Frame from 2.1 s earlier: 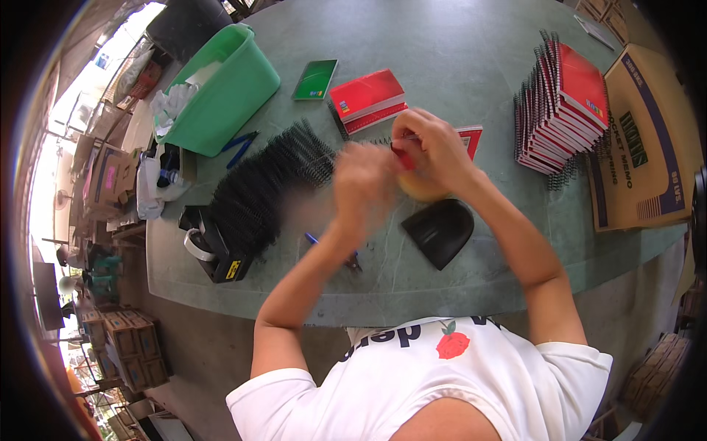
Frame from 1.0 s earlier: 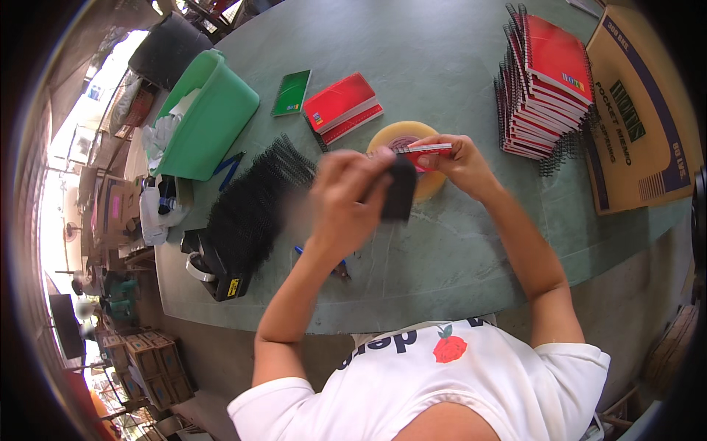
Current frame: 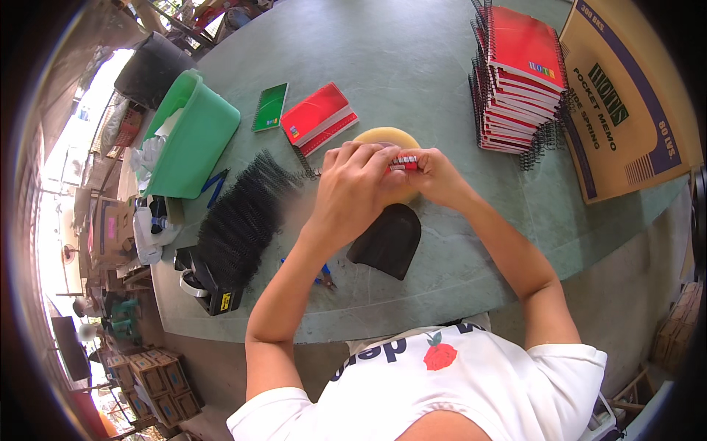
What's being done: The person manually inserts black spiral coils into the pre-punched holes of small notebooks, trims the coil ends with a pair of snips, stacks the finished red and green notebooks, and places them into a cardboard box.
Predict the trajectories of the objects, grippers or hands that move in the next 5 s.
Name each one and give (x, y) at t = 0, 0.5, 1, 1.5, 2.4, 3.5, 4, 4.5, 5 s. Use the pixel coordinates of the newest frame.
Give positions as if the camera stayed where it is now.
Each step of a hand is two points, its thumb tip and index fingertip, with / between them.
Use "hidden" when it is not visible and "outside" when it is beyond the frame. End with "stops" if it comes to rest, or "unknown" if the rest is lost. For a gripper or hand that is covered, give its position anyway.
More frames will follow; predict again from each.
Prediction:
red notebook: (389, 166) (346, 179) (383, 156) outside (537, 45) stops
red notebook: (315, 111) (315, 111) (315, 111) (315, 111) (315, 111) (364, 145) (364, 157) (359, 162) (369, 158)
black spiral coil: (387, 162) (344, 177) (374, 141) hidden hidden hidden hidden hidden hidden
black spiral coil: hidden hidden hidden hidden hidden (298, 156) (291, 159) (312, 185) (305, 180)
left hand: (400, 171)/(395, 148) (407, 173)/(409, 164) (365, 146)/(340, 109) outside (487, 16)/(464, 5) (280, 137)/(278, 139) (288, 139)/(289, 136) (326, 175)/(323, 169) (320, 176)/(308, 170)
right hand: (396, 175)/(385, 166) (400, 174)/(390, 172) (414, 153)/(406, 150) (554, 72)/(553, 47) (554, 18)/(548, 13) (374, 139)/(368, 134) (348, 147)/(343, 142) (347, 152)/(340, 146) (344, 158)/(336, 152)

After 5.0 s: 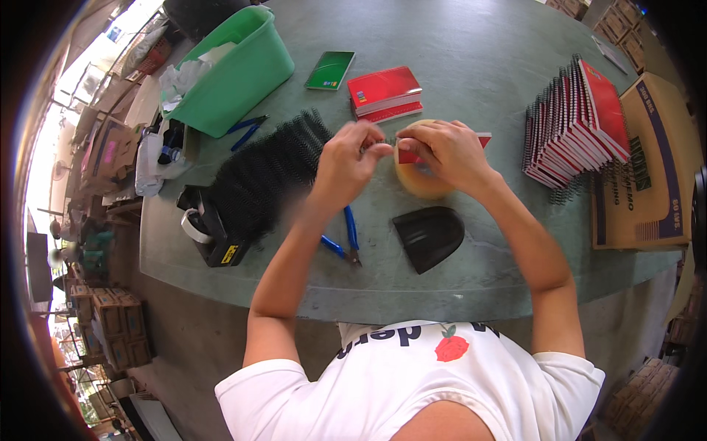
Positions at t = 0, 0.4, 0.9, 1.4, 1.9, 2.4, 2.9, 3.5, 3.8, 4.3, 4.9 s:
black rubber pad: (429, 236) (429, 236) (401, 142) (419, 166) (452, 173) (425, 230) stops
red notebook: (442, 147) (450, 148) (449, 149) (456, 151) (475, 153) (453, 154) (431, 150) (417, 150) (481, 138) (603, 91) (614, 113)
black spiral coil: (370, 147) (372, 137) (423, 137) (440, 143) (441, 146) (441, 148) (413, 141) (411, 141) (467, 135) (590, 78) (595, 93)
left hand: (387, 148)/(376, 138) (430, 211)/(426, 194) (391, 159)/(396, 127) (411, 154)/(422, 135) (441, 156)/(450, 133) (435, 145)/(434, 129) (481, 161)/(479, 147) (476, 164)/(482, 157) (480, 136)/(486, 108) (339, 105)/(332, 104) (322, 133)/(309, 127)
right hand: (417, 139)/(411, 130) (411, 140)/(409, 128) (453, 148)/(448, 136) (451, 157)/(445, 141) (451, 161)/(440, 147) (457, 156)/(449, 138) (465, 162)/(461, 154) (468, 165)/(468, 155) (503, 153)/(507, 130) (596, 112)/(599, 99) (384, 112)/(377, 106)

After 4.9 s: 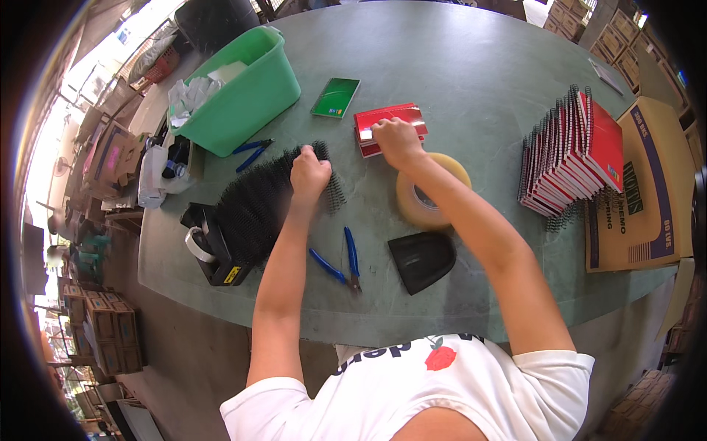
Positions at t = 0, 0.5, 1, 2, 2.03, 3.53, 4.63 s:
black rubber pad: (422, 260) (422, 260) (422, 260) (422, 260) (422, 260) (393, 185) (442, 205)
red notebook: (391, 120) (430, 167) (445, 185) (440, 186) (442, 185) (439, 190) (464, 187)
black spiral coil: hidden hidden (355, 180) (387, 178) (391, 181) (417, 181) (462, 178)
left hand: (326, 161)/(314, 154) (411, 167)/(411, 149) (351, 156)/(332, 151) (391, 182)/(382, 177) (387, 185)/(380, 179) (390, 191)/(403, 173) (430, 181)/(439, 165)
right hand: (386, 142)/(380, 136) (460, 146)/(466, 122) (423, 172)/(418, 166) (421, 180)/(412, 168) (420, 180)/(412, 167) (450, 188)/(446, 177) (451, 199)/(443, 182)

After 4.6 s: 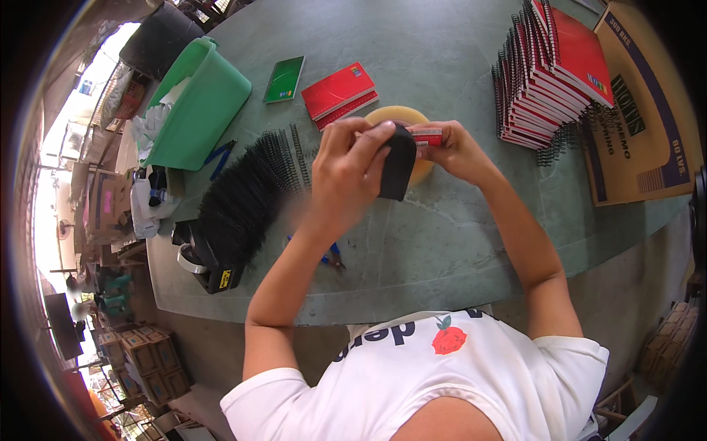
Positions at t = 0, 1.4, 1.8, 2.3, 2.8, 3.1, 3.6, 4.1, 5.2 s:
black rubber pad: (397, 163) (421, 227) stops
red notebook: (422, 137) (395, 158) (392, 154) (392, 151) (403, 146) (408, 149) (395, 146) (368, 147) (452, 79)
black spiral coil: (405, 128) (388, 149) (390, 146) (388, 141) (399, 137) (400, 133) (379, 135) (368, 132) (491, 98)
left hand: (371, 141)/(373, 121) (395, 152)/(386, 143) (384, 150)/(378, 140) (378, 144)/(373, 131) (403, 146)/(390, 126) (408, 146)/(395, 123) (436, 144)/(431, 129) (440, 149)/(440, 136) (423, 149)/(419, 123)
right hand: (413, 153)/(399, 137) (402, 153)/(395, 139) (411, 152)/(398, 143) (402, 151)/(394, 134) (418, 144)/(409, 132) (424, 142)/(415, 129) (433, 145)/(430, 136) (436, 147)/(432, 136) (469, 70)/(468, 40)

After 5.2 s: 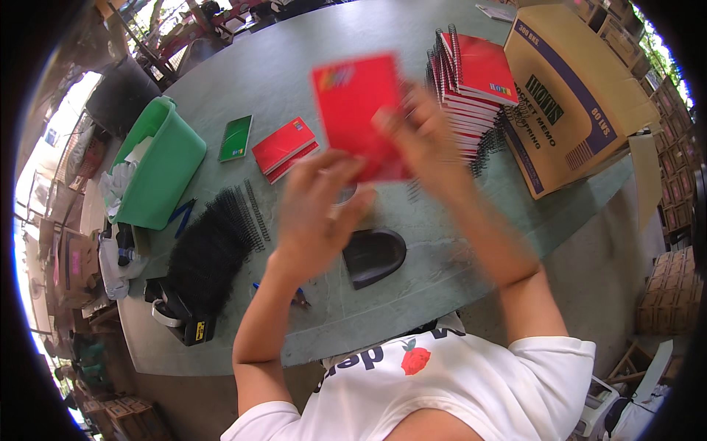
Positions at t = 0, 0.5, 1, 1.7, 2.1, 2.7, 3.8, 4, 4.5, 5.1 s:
black rubber pad: (374, 256) (374, 256) (374, 256) (374, 256) (374, 256) (374, 256) (295, 206) (323, 229) (322, 218) (317, 178)
red notebook: (362, 118) (488, 64) (472, 52) stops
red notebook: (283, 144) (283, 144) (283, 144) (280, 150) (334, 184) (332, 182) (338, 186) (333, 188) (339, 182) (357, 185)
black spiral coil: (407, 127) (463, 60) hidden hidden hidden hidden hidden hidden hidden hidden
black spiral coil: hidden hidden (254, 203) (265, 190) (283, 208) (285, 189) (312, 184) (280, 193) (299, 179) (345, 175)
left hand: (355, 182)/(348, 160) (335, 191)/(335, 181) (259, 188)/(248, 191) (264, 195)/(269, 194) (295, 196)/(297, 205) (295, 201)/(286, 197) (277, 208)/(272, 190) (311, 218)/(313, 204) (305, 199)/(302, 184) (315, 178)/(317, 157)
right hand: (382, 107)/(382, 82) (499, 50)/(501, 35) (408, 86)/(405, 64) (298, 146)/(286, 142) (323, 188)/(310, 183) (302, 187)/(298, 179) (350, 178)/(338, 171) (350, 180)/(337, 172) (350, 178)/(337, 170) (359, 189)/(346, 174)

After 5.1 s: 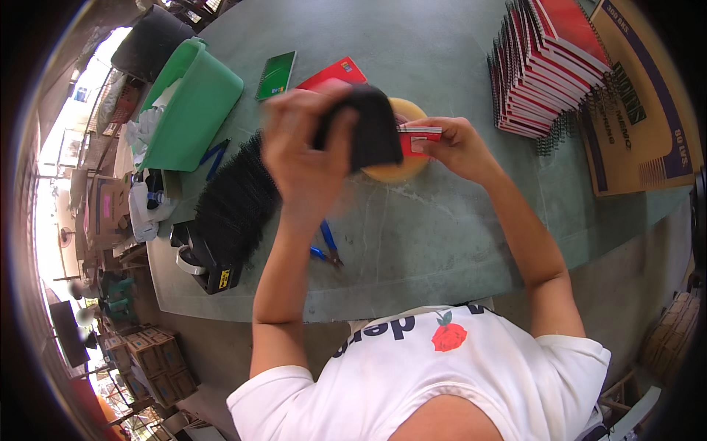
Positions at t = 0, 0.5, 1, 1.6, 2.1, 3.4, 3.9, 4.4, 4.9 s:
black rubber pad: (368, 129) (421, 225) (415, 221) (415, 221) (415, 221) (415, 221) (415, 221) (415, 221) (396, 192)
red notebook: (413, 140) (378, 150) (396, 140) (355, 149) outside (566, 15) stops
red notebook: (335, 73) (335, 73) (335, 73) (335, 73) (335, 73) (381, 127) (380, 140) stops
black spiral coil: (402, 129) (363, 146) (390, 136) (349, 140) hidden hidden hidden hidden hidden
black spiral coil: hidden hidden hidden hidden hidden (324, 137) (323, 150) (325, 146) (327, 163)
left hand: (365, 128)/(370, 105) (421, 206)/(428, 185) (401, 143)/(401, 124) (425, 146)/(424, 133) (325, 113)/(313, 100) (326, 140)/(331, 135) (338, 145)/(325, 135) (332, 156)/(324, 147) (375, 194)/(362, 155)
right hand: (415, 145)/(402, 125) (403, 147)/(388, 128) (411, 147)/(404, 138) (418, 153)/(409, 143) (594, 24)/outside (381, 122)/(360, 111) (366, 146)/(351, 136) (346, 142)/(342, 131) (404, 134)/(393, 121)

